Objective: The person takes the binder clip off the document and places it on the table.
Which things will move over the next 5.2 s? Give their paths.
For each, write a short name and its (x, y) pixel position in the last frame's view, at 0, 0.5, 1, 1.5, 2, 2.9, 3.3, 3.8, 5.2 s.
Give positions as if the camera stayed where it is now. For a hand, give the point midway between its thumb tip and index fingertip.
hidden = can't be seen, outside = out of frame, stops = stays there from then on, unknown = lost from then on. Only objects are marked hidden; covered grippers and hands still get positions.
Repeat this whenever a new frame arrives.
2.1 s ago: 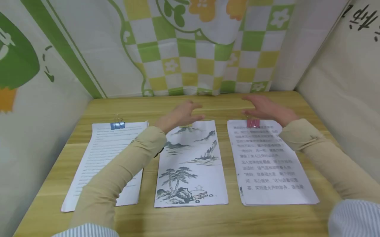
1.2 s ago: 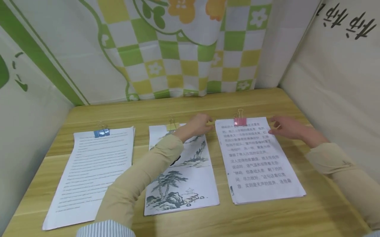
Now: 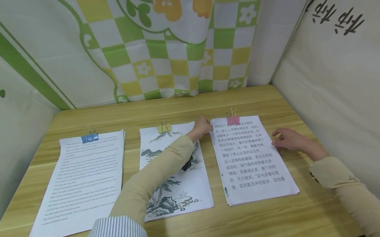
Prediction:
pink binder clip: (233, 120) (233, 120) (233, 120) (233, 120) (236, 120) (235, 120) (235, 120) (234, 116) (233, 111)
right hand: (264, 140) (265, 140) (260, 132) (247, 115) (232, 112) (226, 108) (226, 109) (227, 106) (227, 101)

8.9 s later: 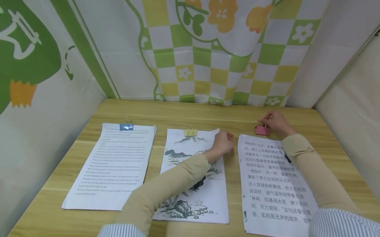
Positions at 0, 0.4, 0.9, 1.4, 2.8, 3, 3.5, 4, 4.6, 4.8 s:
left hand: (226, 141) (213, 132) (177, 130) (161, 129) (164, 134) stops
right hand: (255, 121) (255, 121) (255, 121) (255, 121) (253, 121) (252, 117) (240, 112) (230, 113) (218, 115) (212, 116)

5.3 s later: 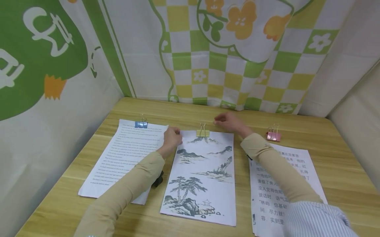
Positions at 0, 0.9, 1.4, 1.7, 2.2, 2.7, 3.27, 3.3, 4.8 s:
yellow binder clip: (203, 133) (202, 133) (203, 133) (203, 133) (205, 128) (208, 124) (213, 126) stops
left hand: (176, 134) (175, 134) (175, 134) (175, 134) (176, 134) (176, 135) (176, 136) (176, 136) (132, 125)
right hand: (209, 121) (198, 123) (198, 123) (198, 124) (202, 120) (206, 117) (210, 119) stops

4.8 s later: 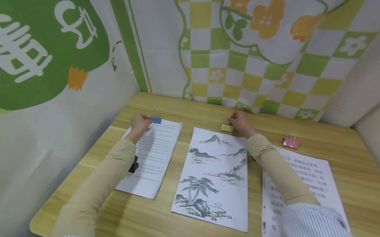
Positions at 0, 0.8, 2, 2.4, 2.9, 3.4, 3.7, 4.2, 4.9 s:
left hand: (147, 121) (127, 129) stops
right hand: (224, 119) (224, 119) (224, 119) (223, 116) (205, 108) (178, 109) (170, 110) (155, 113) (147, 111)

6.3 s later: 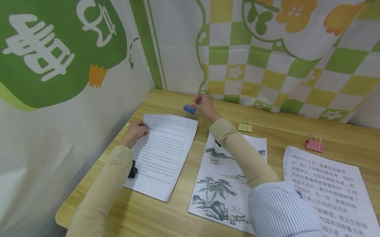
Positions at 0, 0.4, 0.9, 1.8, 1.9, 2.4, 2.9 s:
blue binder clip: (189, 109) (192, 113) (194, 116) stops

